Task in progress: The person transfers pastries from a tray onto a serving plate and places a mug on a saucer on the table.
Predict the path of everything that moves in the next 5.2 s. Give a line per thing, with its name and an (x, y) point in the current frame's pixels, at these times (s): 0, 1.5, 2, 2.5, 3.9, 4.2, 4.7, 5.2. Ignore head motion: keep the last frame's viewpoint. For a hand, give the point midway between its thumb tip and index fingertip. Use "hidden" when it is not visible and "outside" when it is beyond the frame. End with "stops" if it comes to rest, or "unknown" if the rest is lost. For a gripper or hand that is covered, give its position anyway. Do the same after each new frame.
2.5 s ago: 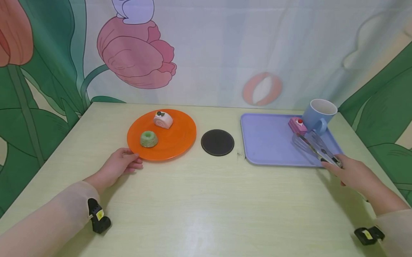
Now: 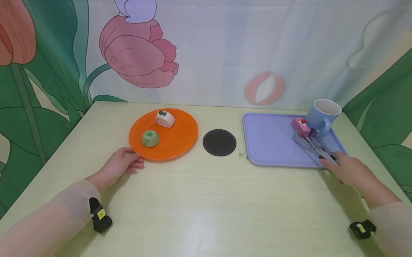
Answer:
metal serving tongs: (323, 151) (317, 142) (316, 141) (318, 142) (320, 145) stops

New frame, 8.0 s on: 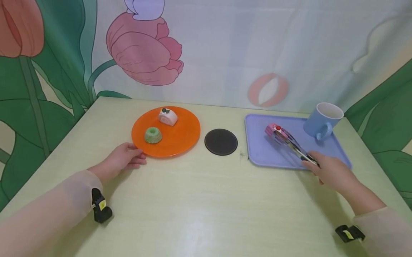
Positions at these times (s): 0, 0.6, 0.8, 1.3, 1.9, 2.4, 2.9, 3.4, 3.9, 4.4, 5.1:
metal serving tongs: (300, 150) (297, 152) (295, 152) (289, 150) (278, 149) (270, 147) (258, 146) (244, 144) (233, 143) (226, 143) (217, 143)
pink cake slice with cherry: (276, 131) (272, 133) (270, 134) (264, 133) (252, 132) (244, 132) (232, 130) (218, 130) (208, 130) (201, 131) (194, 133)
left hand: (147, 147) (144, 155) (146, 158) (146, 156) (148, 160) stops
right hand: (295, 160) (294, 162) (292, 162) (286, 159) (276, 155) (270, 154) (260, 150) (247, 149) (238, 148) (231, 147) (224, 146)

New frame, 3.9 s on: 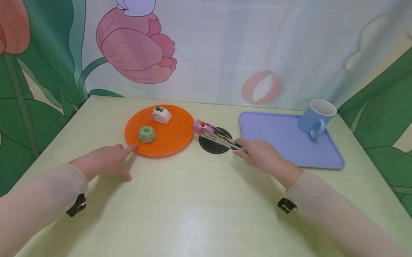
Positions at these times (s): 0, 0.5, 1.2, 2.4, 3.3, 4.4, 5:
metal serving tongs: (228, 141) (220, 141) (212, 141) (197, 140) (191, 139) stops
pink cake slice with cherry: (203, 128) (195, 129) (188, 131) (174, 132) (169, 132) stops
right hand: (232, 146) (226, 145) (219, 144) (205, 144) (199, 143) stops

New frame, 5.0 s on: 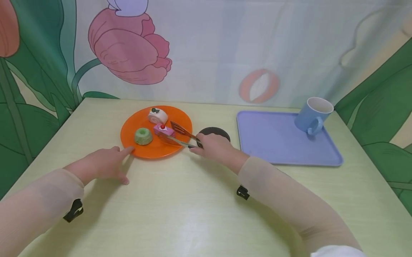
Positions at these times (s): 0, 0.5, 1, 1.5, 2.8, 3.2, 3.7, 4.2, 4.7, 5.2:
metal serving tongs: (187, 139) (192, 140) (198, 140) (206, 141) (232, 142) (242, 143) (253, 144) (261, 146) (272, 149) (281, 151)
right hand: (196, 146) (199, 145) (205, 146) (212, 146) (236, 150) (244, 149) (254, 151) (261, 151) (268, 153) (276, 156)

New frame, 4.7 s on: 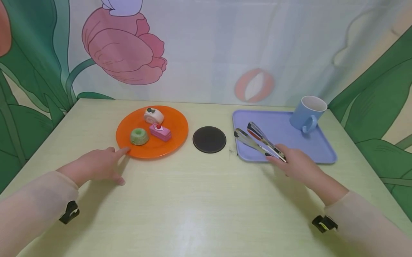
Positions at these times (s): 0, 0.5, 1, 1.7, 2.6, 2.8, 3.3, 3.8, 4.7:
metal serving tongs: (267, 147) (277, 149) (283, 151) (298, 154) (314, 159) (318, 160) (326, 163) (331, 169) (333, 174)
left hand: (135, 163) (135, 163) (135, 163) (135, 163) (135, 163) (135, 163) (135, 163) (138, 166) (204, 173)
right hand: (264, 151) (272, 154) (278, 157) (291, 158) (309, 160) (312, 161) (320, 167) (324, 168) (324, 169)

